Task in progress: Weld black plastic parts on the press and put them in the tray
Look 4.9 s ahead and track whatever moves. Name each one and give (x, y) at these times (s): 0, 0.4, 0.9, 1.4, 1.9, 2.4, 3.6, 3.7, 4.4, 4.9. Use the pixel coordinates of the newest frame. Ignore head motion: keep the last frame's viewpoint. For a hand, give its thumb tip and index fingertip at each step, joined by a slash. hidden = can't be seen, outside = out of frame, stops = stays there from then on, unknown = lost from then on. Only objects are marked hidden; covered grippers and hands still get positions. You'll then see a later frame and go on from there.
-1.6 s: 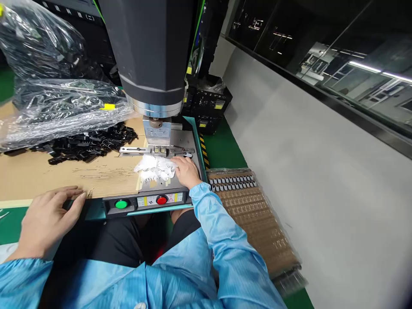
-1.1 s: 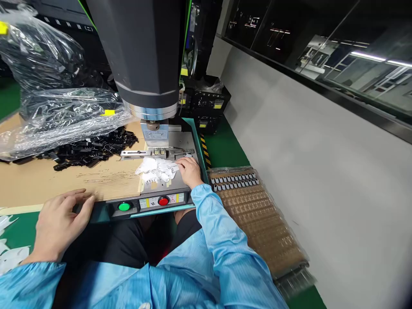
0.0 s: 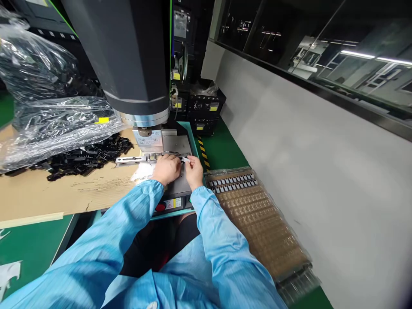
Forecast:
small white piece: (185, 160) (184, 160) (159, 157) hidden hidden hidden hidden hidden hidden hidden
left hand: (180, 164)/(179, 165) (158, 164)/(158, 162) (153, 157)/(153, 161) (154, 162)/(155, 159) (99, 166)/(94, 160) (114, 184)/(109, 175) (83, 181)/(88, 177) (82, 183)/(89, 180) (107, 184)/(108, 181) (111, 183)/(110, 181)
right hand: (187, 161)/(188, 157) (190, 159)/(190, 161) (162, 159)/(158, 156) (162, 166)/(155, 156) (180, 172)/(175, 168) (178, 172)/(173, 170) (124, 169)/(120, 168) (125, 170)/(121, 169) (120, 172)/(118, 173) (121, 177)/(119, 174)

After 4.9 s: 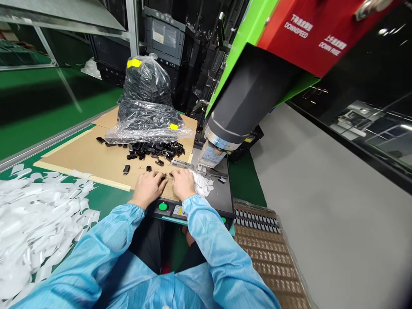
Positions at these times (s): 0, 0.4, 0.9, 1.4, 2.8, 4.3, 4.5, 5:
black plastic part: (164, 177) (178, 173) (200, 169) stops
black plastic part: (171, 175) (207, 176) (204, 171) stops
left hand: (166, 180)/(163, 178) (179, 178)/(178, 175) (202, 173)/(199, 170) (148, 165)/(142, 159) (186, 193)/(185, 191) (185, 201)/(183, 178) (191, 199)/(187, 176) (197, 197)/(191, 177)
right hand: (173, 178)/(172, 175) (207, 178)/(205, 172) (205, 174)/(204, 170) (220, 190)/(220, 181) (202, 194)/(200, 192) (211, 193)/(213, 183) (205, 190)/(209, 181) (198, 192)/(208, 179)

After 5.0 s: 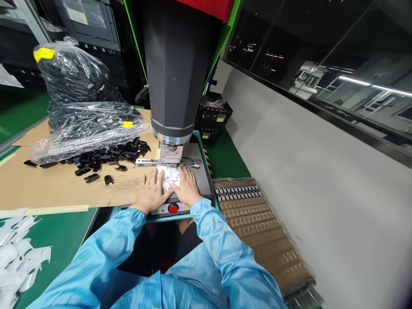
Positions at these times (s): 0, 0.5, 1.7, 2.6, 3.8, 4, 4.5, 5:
black plastic part: (169, 159) (169, 159) (169, 196) (166, 202) (170, 206) (170, 207) (170, 203) (152, 200)
black plastic part: (174, 160) (174, 160) (176, 196) (177, 201) (176, 205) (177, 207) (189, 200) (199, 163)
left hand: (172, 188)/(162, 171) (169, 172)/(163, 160) (170, 202)/(167, 194) (164, 202)/(168, 196) (171, 212)/(173, 202) (171, 213)/(174, 204) (169, 208)/(169, 199) (154, 204)/(153, 199)
right hand: (172, 184)/(180, 167) (179, 169)/(182, 159) (175, 201)/(175, 190) (179, 200)/(178, 193) (177, 206)/(177, 206) (178, 206)/(178, 207) (184, 195)/(183, 195) (196, 166)/(201, 164)

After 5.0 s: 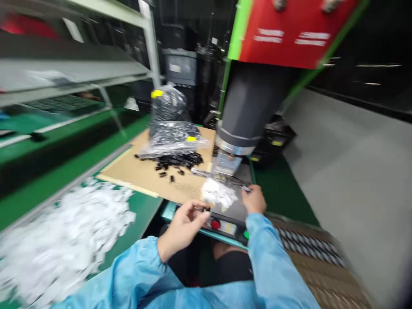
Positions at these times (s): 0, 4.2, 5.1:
black plastic part: (247, 189) (261, 234) hidden
right hand: (243, 190)/(248, 189) (262, 236)/(263, 236) (232, 200)/(230, 198)

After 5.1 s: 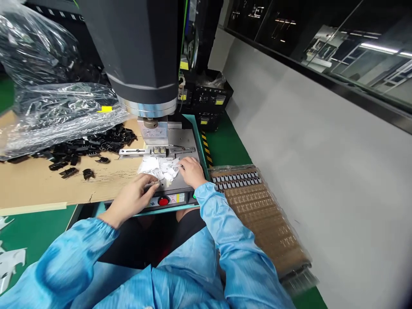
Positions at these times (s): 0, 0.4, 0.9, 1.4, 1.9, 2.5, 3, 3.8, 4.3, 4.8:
black plastic part: (88, 173) (88, 173) (88, 173) (88, 173) (88, 173) (87, 170) (100, 170) (146, 149) (158, 151) (157, 149)
black plastic part: (103, 160) (103, 160) (103, 160) (103, 160) (103, 160) (103, 160) (106, 158) (161, 150) stops
small white piece: hidden (180, 167) (176, 163) (164, 150) hidden hidden hidden hidden hidden hidden
small white piece: hidden (162, 168) (161, 165) (152, 151) hidden hidden hidden hidden hidden hidden
left hand: (158, 185)/(157, 183) (165, 172)/(164, 167) (161, 164)/(159, 167) (152, 151)/(152, 152) (160, 156)/(159, 149) (95, 168)/(87, 163) (93, 174)/(103, 163) (144, 150)/(145, 146) (158, 154)/(158, 150) (127, 197)/(128, 172)
right hand: (179, 168)/(177, 166) (181, 167)/(181, 167) (177, 161)/(178, 163) (166, 151)/(164, 150) (161, 159)/(160, 147) (117, 163)/(117, 156) (112, 160)/(107, 157) (163, 153)/(162, 148) (166, 156)/(162, 149) (196, 185)/(193, 169)

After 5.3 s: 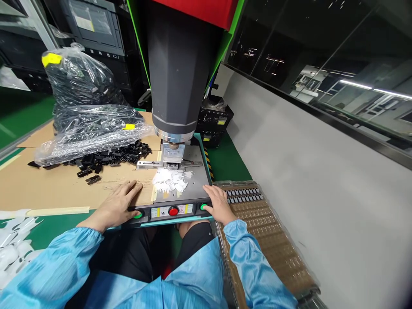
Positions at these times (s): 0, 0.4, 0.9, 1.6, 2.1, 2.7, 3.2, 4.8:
left hand: (137, 210)/(141, 185) (144, 210)/(141, 185) (145, 208)/(141, 185) (145, 208)/(142, 185) (145, 208)/(142, 185) (145, 208)/(142, 186) (145, 208)/(141, 186) (175, 164)/(173, 160)
right hand: (205, 205)/(203, 187) (189, 176)/(187, 171) (182, 176)/(180, 174) (183, 174)/(183, 175) (181, 174)/(181, 174) (185, 173)/(183, 172) (185, 173)/(183, 174) (174, 163)/(176, 159)

